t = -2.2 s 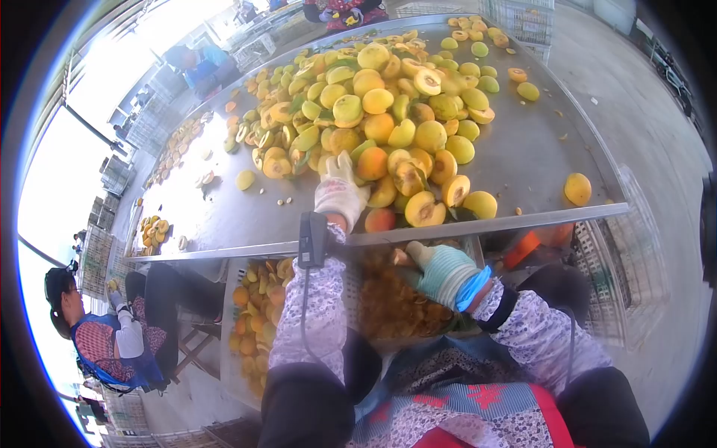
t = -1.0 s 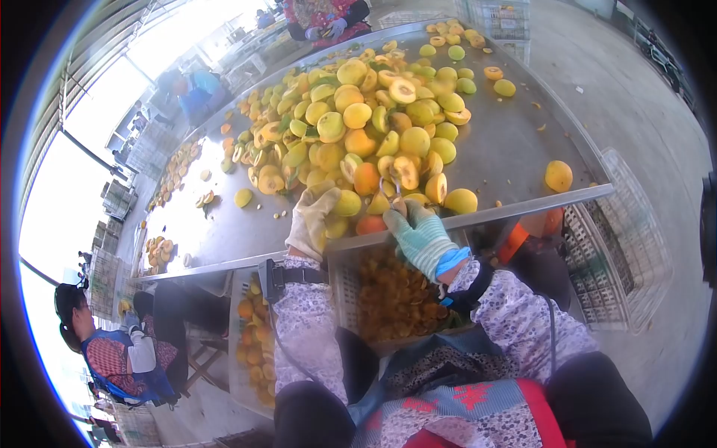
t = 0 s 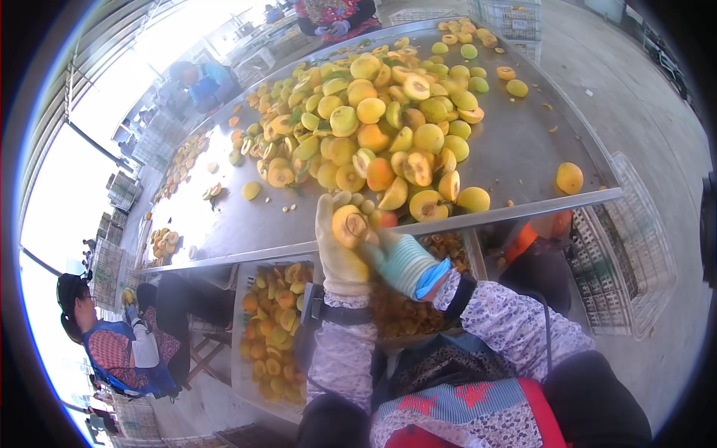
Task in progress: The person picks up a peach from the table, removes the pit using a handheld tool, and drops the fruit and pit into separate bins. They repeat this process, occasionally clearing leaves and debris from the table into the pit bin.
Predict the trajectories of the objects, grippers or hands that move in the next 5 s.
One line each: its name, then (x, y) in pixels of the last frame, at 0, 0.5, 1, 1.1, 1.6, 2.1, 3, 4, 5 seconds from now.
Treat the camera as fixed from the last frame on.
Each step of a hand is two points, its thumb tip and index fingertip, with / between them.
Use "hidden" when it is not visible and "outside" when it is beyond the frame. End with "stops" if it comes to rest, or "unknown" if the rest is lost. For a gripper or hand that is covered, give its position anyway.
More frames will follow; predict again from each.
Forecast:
metal pitting tool: (363, 232) (365, 247) hidden hidden hidden (375, 263) hidden hidden (343, 235)
yellow peach half: (348, 225) (342, 240) (358, 253) (366, 250) (367, 247) (365, 256) (376, 268) hidden hidden
left hand: (321, 200)/(346, 197) (314, 214)/(344, 215) (331, 218)/(365, 233) (336, 218)/(369, 230) (339, 216)/(371, 228) (329, 218)/(372, 223) (335, 234)/(367, 243) (341, 183)/(322, 158) (295, 226)/(305, 201)
right hand: (361, 250)/(370, 241) (367, 268)/(366, 264) (375, 275)/(378, 282) (379, 274)/(380, 279) (376, 273)/(375, 282) (386, 268)/(380, 297) (370, 296)/(393, 320) (395, 264)/(408, 259) (347, 255)/(358, 248)

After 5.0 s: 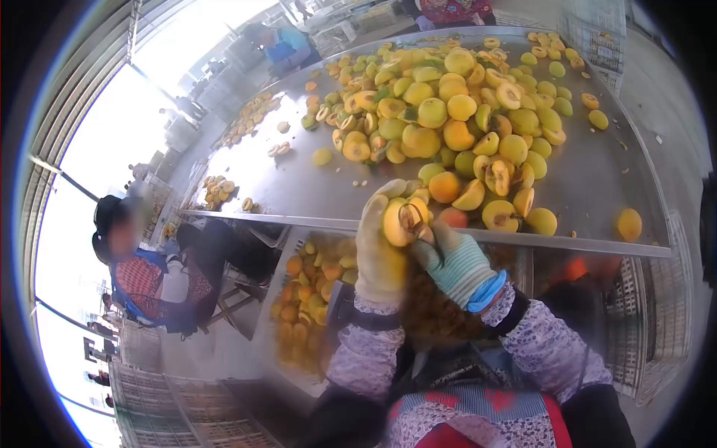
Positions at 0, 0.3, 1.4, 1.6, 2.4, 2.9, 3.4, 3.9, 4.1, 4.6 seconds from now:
metal pitting tool: (419, 225) hidden hidden hidden hidden hidden (466, 272) (472, 241) (460, 220) (443, 220)
yellow peach half: (404, 221) (363, 256) (440, 224) (425, 229) (449, 230) (445, 235) (321, 261) hidden hidden hidden
yellow peach half: hidden hidden (415, 190) (415, 190) (415, 190) (415, 190) (415, 190) (418, 186) (425, 195) (421, 209)
left hand: (380, 207)/(394, 184) (323, 244)/(345, 232) (420, 184)/(438, 197) (443, 178)/(448, 209) (443, 195)/(452, 211) (430, 196)/(453, 211) (307, 221)/(322, 230) (434, 196)/(414, 168) (429, 182)/(423, 169) (398, 187)/(421, 178)
right hand: (419, 246)/(430, 241) (396, 280)/(389, 256) (436, 254)/(429, 256) (447, 258)/(441, 266) (438, 256)/(443, 280) (440, 269)/(441, 273) (464, 282)/(478, 282) (466, 245)/(475, 244) (454, 233)/(462, 231) (445, 232)/(456, 237)

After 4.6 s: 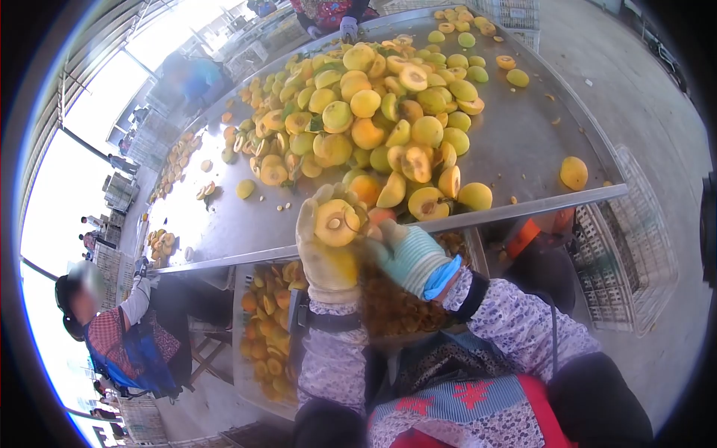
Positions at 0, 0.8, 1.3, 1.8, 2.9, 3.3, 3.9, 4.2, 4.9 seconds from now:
metal pitting tool: (363, 226) hidden hidden hidden hidden (343, 310) (377, 292) (407, 270) (404, 225)
yellow peach half: (336, 222) (327, 260) (321, 295) (330, 281) (313, 299) (305, 307) (371, 278) (252, 252) hidden
orange peach half: (365, 188) (365, 188) (365, 188) (365, 188) (365, 188) (365, 188) (365, 188) (365, 188) (337, 190)
left hand: (304, 206)/(329, 190) (319, 245)/(325, 231) (283, 285)/(312, 283) (294, 258)/(314, 255) (280, 256)/(291, 251) (268, 273)/(313, 282) (337, 247)/(375, 256) (276, 244)/(266, 235) (319, 180)/(334, 168)
right hand: (367, 238)/(382, 239) (379, 255)/(380, 244) (360, 314)/(345, 292) (349, 321)/(334, 300) (342, 311)/(329, 292) (332, 322)/(351, 327) (381, 320)/(396, 337) (413, 283)/(424, 271) (399, 238)/(412, 237)

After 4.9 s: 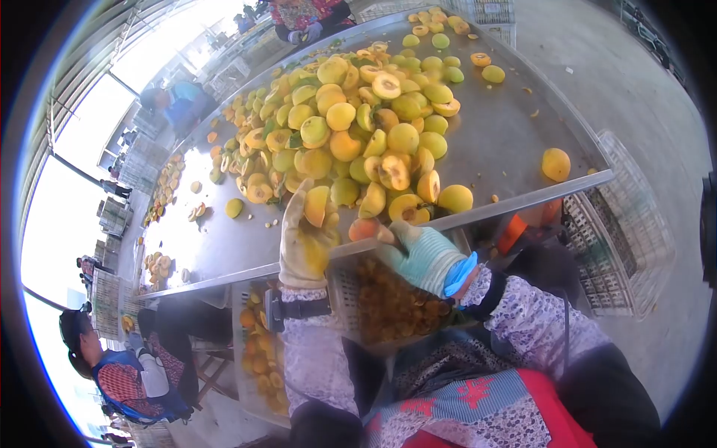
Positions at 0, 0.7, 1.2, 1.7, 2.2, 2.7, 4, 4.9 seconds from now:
metal pitting tool: (383, 234) (348, 242) (350, 263) (356, 271) (368, 296) (378, 270) (348, 260) (355, 269)
orange peach half: (317, 205) (333, 239) (336, 249) (346, 253) (315, 257) hidden hidden hidden
green peach half: (345, 190) (345, 190) (345, 190) (345, 190) (345, 190) (345, 190) (336, 247) (349, 256)
left hand: (297, 198)/(312, 185) (295, 224)/(327, 207) (296, 223)/(334, 225) (315, 218)/(351, 236) (275, 236)/(299, 242) (339, 194)/(318, 181) (313, 224)/(338, 224) (319, 225)/(343, 235)
right hand: (379, 248)/(392, 245) (349, 254)/(364, 251) (343, 271)/(350, 274) (350, 287)/(363, 307) (362, 301)/(372, 303) (379, 278)/(390, 267) (342, 269)/(343, 276) (351, 285)/(358, 292)

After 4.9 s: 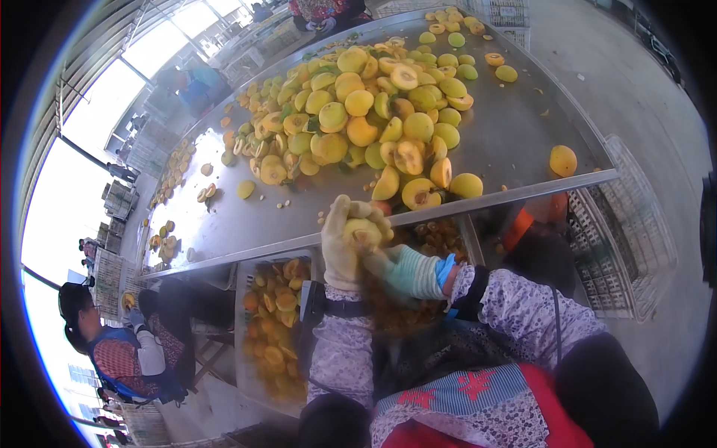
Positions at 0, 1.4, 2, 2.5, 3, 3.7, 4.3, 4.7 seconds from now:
metal pitting tool: (367, 246) (409, 231) (374, 216) (370, 226) (359, 237) (394, 276) (406, 230) (387, 214)
large yellow peach half: (385, 184) (388, 174) (362, 202) (358, 215) (356, 219) (268, 311) hidden hidden
red-orange peach half: (381, 208) (381, 208) (381, 208) (381, 208) (381, 208) (381, 208) (368, 189) (360, 197)
left hand: (336, 200)/(359, 211) (392, 182)/(375, 162) (338, 190)/(358, 178) (324, 191)/(347, 186) (327, 199)/(350, 195) (240, 258)/(249, 260) (383, 190)/(366, 179) (338, 180)/(362, 167)
right hand: (363, 261)/(368, 271) (410, 237)/(420, 236) (371, 228)/(382, 228) (367, 232)/(372, 240) (360, 255)/(368, 282) (396, 279)/(410, 277) (409, 237)/(418, 232) (385, 222)/(397, 220)

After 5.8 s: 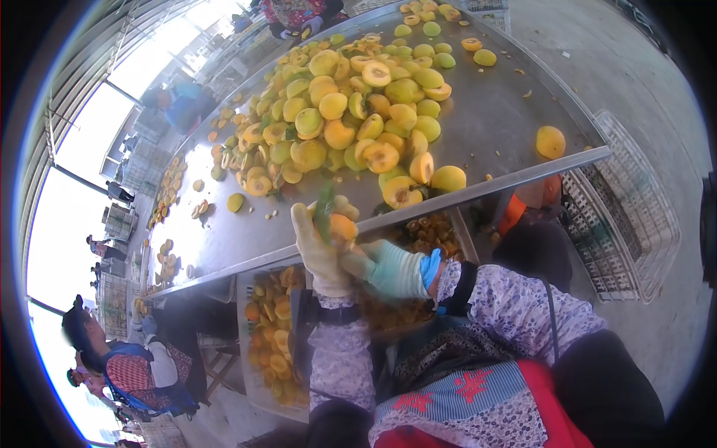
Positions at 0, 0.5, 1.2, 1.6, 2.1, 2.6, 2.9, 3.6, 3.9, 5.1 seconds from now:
metal pitting tool: (345, 246) (352, 243) (379, 253) (366, 256) (354, 243) (341, 212) (342, 222) (346, 231) (345, 244) (394, 238)
red-orange peach half: (341, 228) (355, 229) (297, 324) hidden hidden hidden hidden hidden hidden hidden
yellow peach half: (258, 183) (258, 183) (258, 183) (258, 183) (279, 195) (324, 210) (328, 213) (336, 213) (345, 227) (256, 315)
green leaf: (324, 213) (344, 209) hidden hidden hidden hidden hidden hidden hidden hidden
left hand: (297, 213)/(332, 202) (317, 203)/(357, 211) (303, 295)/(304, 288) (243, 208)/(227, 199) (287, 191)/(284, 184) (334, 200)/(304, 176) (291, 194)/(322, 184) (311, 199)/(324, 189) (307, 196)/(340, 207) (230, 289)/(244, 291)
right hand: (341, 265)/(344, 279) (356, 257)/(375, 294) (382, 258)/(400, 252) (370, 264)/(384, 253) (358, 251)/(371, 240) (343, 222)/(357, 216) (344, 229)/(360, 226) (341, 246)/(345, 261) (354, 253)/(359, 278) (396, 249)/(415, 245)

